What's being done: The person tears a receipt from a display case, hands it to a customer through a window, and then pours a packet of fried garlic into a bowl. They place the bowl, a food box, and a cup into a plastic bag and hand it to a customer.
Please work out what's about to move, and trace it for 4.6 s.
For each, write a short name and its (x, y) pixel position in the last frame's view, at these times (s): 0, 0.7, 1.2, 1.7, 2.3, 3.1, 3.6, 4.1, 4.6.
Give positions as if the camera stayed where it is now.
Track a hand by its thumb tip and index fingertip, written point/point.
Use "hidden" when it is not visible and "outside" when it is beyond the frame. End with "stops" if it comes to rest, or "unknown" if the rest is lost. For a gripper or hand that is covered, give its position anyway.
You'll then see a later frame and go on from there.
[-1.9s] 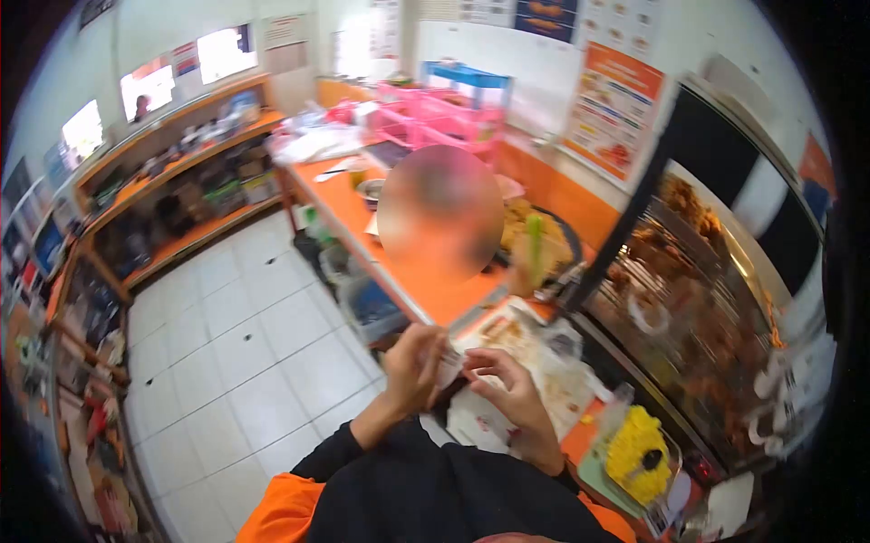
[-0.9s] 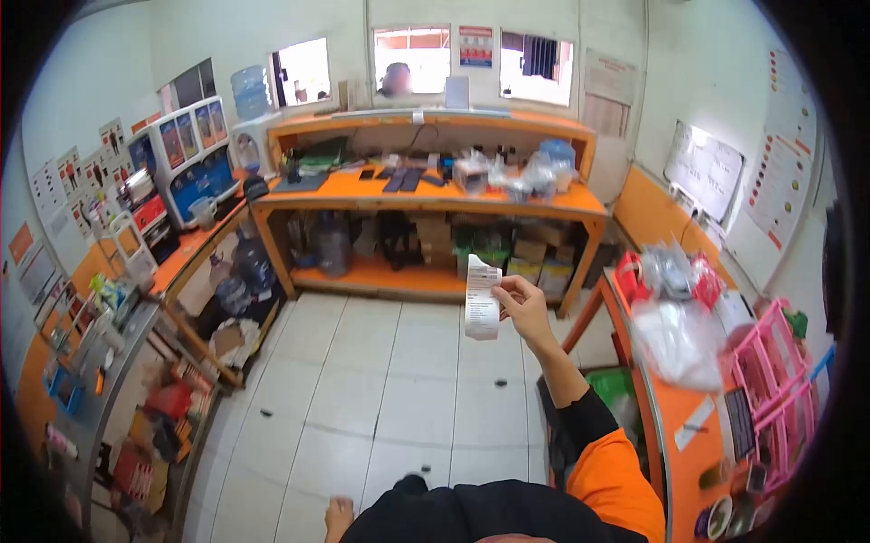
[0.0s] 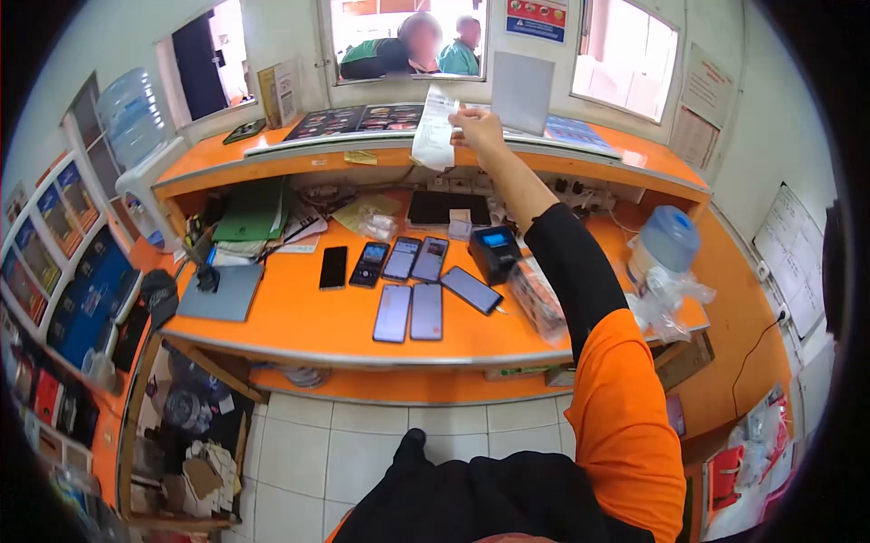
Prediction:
white paper receipt: (435, 129) (408, 83) hidden hidden hidden hidden hidden hidden hidden
left hand: (374, 499)/(366, 497) (330, 327)/(329, 327) (512, 381)/(517, 382) outside unknown
right hand: (447, 116)/(454, 115) (424, 91)/(428, 93) (491, 469)/(494, 464) outside unknown

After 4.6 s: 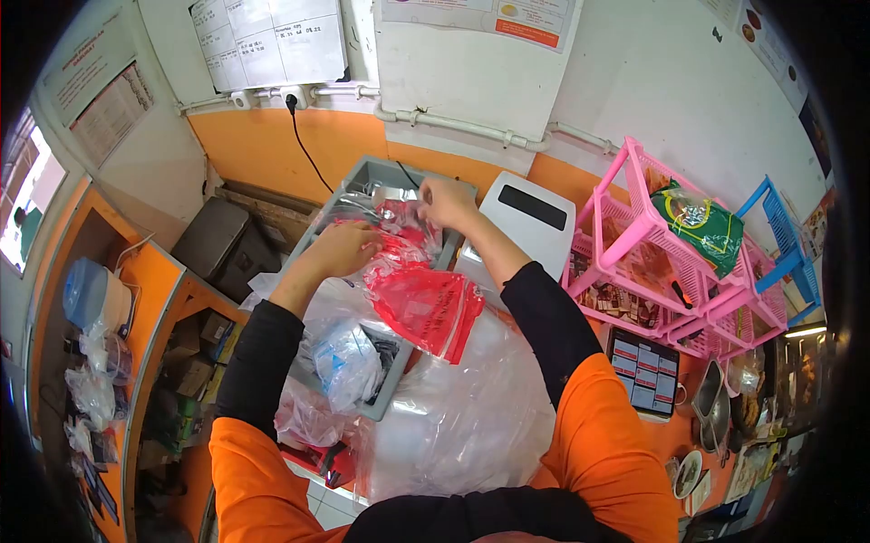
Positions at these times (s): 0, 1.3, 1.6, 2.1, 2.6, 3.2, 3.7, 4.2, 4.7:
clear bag of red sachets: (394, 252) (361, 237) (361, 237) (361, 237) (361, 237) hidden hidden hidden hidden
silver fried garlic pouch: (396, 214) (578, 383) (605, 415) (652, 447) (719, 511) (738, 491) (732, 460) (731, 460) (743, 449)
left hand: (377, 250)/(376, 245) (496, 360)/(525, 333) (546, 450)/(561, 393) (615, 452)/(630, 420) (705, 487)/(714, 464) (726, 473)/(729, 460) (725, 457)/(723, 454) (726, 456)/(724, 452) (740, 450)/(737, 447)
right hand: (421, 211)/(423, 195) (600, 461)/(623, 421) (611, 481)/(634, 433) (640, 504)/(664, 479) unknown

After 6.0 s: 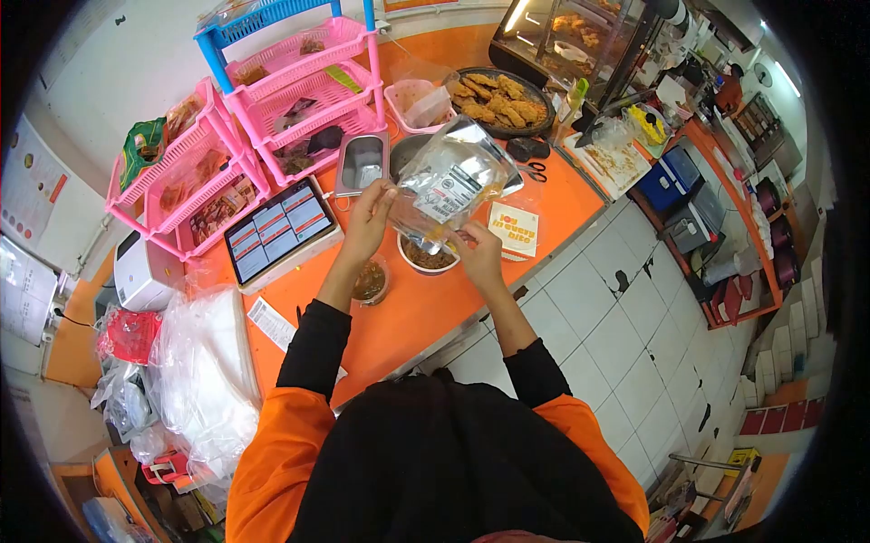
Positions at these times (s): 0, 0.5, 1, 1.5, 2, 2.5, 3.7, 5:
silver fried garlic pouch: (451, 183) (447, 185) (444, 180) (438, 186) (438, 197) (438, 189) (245, 240) (447, 189)
left hand: (394, 191)/(397, 191) (391, 197)/(396, 197) (384, 194)/(388, 196) (381, 199)/(387, 197) (385, 206)/(392, 204) (385, 206)/(390, 199) (211, 332)/(181, 291) (402, 183)/(408, 175)
right hand: (450, 235)/(455, 235) (446, 231)/(453, 232) (443, 230)/(446, 224) (443, 235)/(448, 227) (437, 235)/(441, 225) (447, 230)/(456, 223) (279, 288)/(278, 264) (459, 234)/(463, 221)

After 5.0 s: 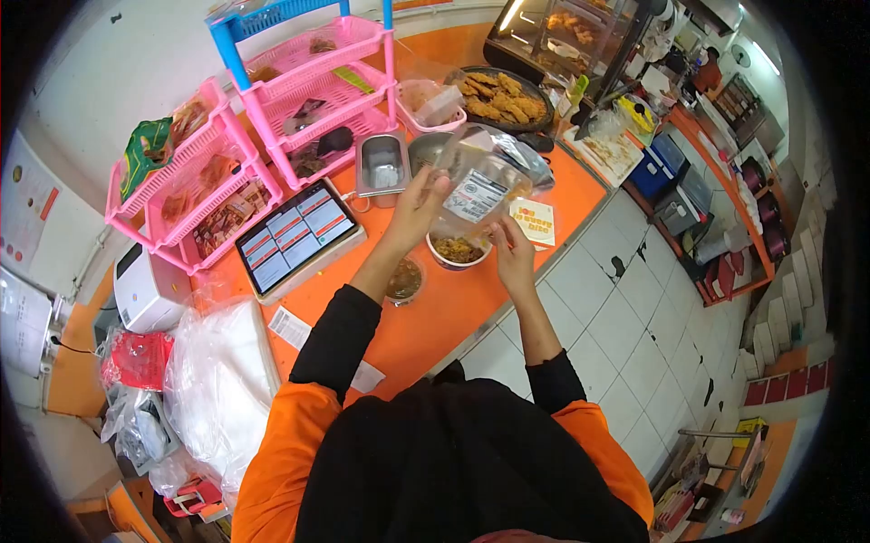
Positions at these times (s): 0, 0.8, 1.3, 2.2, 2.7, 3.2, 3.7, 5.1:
silver fried garlic pouch: (483, 183) (521, 187) (260, 215) (110, 352) hidden hidden hidden (111, 345)
clear round plastic lid: hidden hidden hidden (525, 209) (530, 179) (466, 232) (468, 241) (447, 263)
white food box with orange lettering: (533, 223) (533, 223) (533, 223) (533, 223) (533, 223) (533, 223) (533, 223) (457, 248)
left hand: (445, 178)/(446, 171) (419, 178)/(406, 153) (215, 299)/(210, 297) (113, 368)/(114, 383) (466, 276)/(446, 253) (466, 261)/(430, 256) (459, 280)/(432, 258) (387, 391)/(383, 384)
right hand: (493, 226)/(494, 214) (513, 218)/(508, 224) (277, 283)/(271, 286) (521, 222)/(535, 205) (544, 186)/(540, 180) (468, 215)/(460, 209) (481, 238)/(454, 220) (471, 286)/(440, 233)

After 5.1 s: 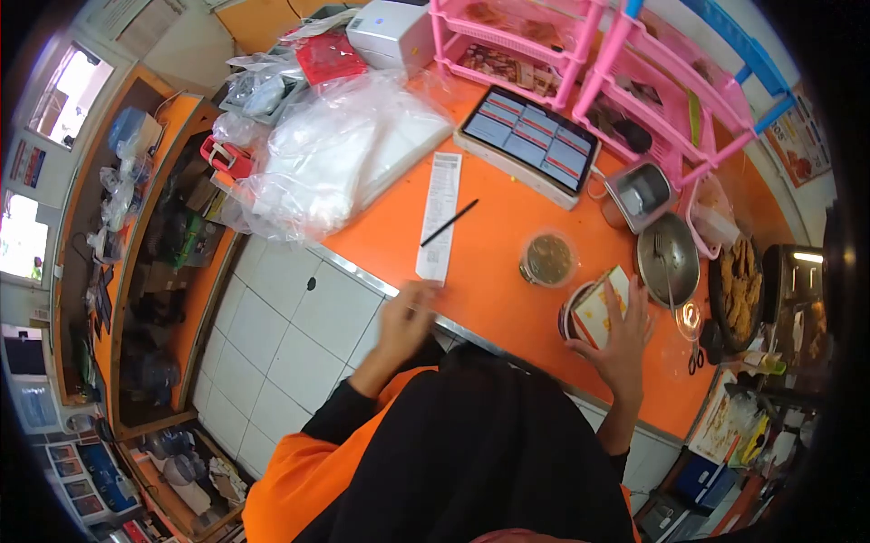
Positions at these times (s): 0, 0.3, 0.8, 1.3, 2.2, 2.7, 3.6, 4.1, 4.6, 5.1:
paper bowl of food: (583, 316) (583, 316) (583, 316) (583, 316) (583, 348) (560, 338) (606, 357) (667, 417) (595, 332) (583, 342)
clear round plastic lid: (587, 314) (587, 314) (587, 314) (587, 314) (569, 326) (559, 333) (620, 363) (679, 421) (618, 341) (595, 346)
white food box with orange lettering: (602, 308) (617, 317) (617, 317) (590, 332) (606, 334) (577, 328) (647, 354) (703, 417) (662, 347) (625, 342)
clear plastic carrier bag: (313, 163) (313, 163) (347, 69) (502, 216) (424, 224) (424, 224) (427, 143) (606, 326) (572, 341) (599, 322)
left hand: (431, 296)/(437, 289) (280, 143)/(264, 129) (306, 67)/(310, 61) (418, 170)/(425, 175) (586, 361)/(595, 309) (541, 342)/(551, 293) (449, 228)/(438, 195) (611, 380)/(628, 347) (578, 312)/(576, 297) (601, 303)/(611, 292)
right hand: (572, 339)/(614, 283) (532, 229)/(549, 202) (534, 253)/(582, 259) (621, 321)/(623, 324) (626, 341)/(631, 323) (631, 351)/(594, 327) (652, 387)/(640, 357) (696, 448)/(691, 419) (647, 353)/(630, 328) (624, 348)/(623, 337)

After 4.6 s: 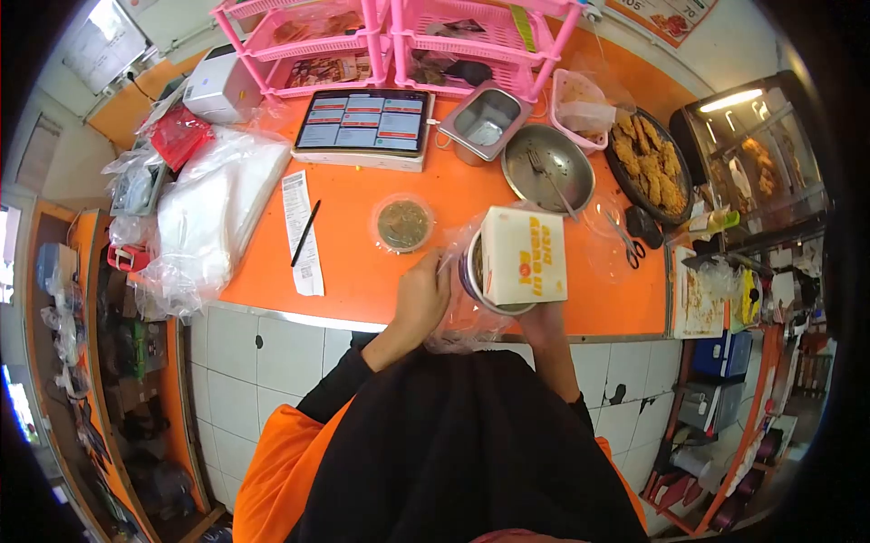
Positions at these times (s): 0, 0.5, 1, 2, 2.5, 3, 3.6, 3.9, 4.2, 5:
clear round plastic lid: (503, 271) (491, 284) hidden hidden hidden hidden hidden hidden hidden hidden
white food box with orange lettering: (525, 257) (466, 270) (456, 284) (485, 294) (507, 266) stops
clear plastic carrier bag: (469, 292) (488, 261) (517, 272) (528, 264) (476, 265) (468, 253) stops
left hand: (451, 262)/(445, 248) (445, 243)/(453, 228) (443, 220)/(438, 204) (507, 199)/(530, 181) (355, 201)/(382, 185) (151, 199)/(163, 192) (97, 223)/(96, 219) (124, 201)/(118, 198) (113, 202)/(108, 200) (131, 140)/(129, 144)
right hand: (555, 269)/(527, 253) (528, 275)/(527, 265) (571, 273)/(579, 271) (499, 320)/(483, 271) (631, 338)/(620, 293) (500, 322)/(507, 318) (599, 333)/(608, 318) (697, 290)/(716, 274) (675, 257)/(701, 232) (616, 337)/(641, 307)

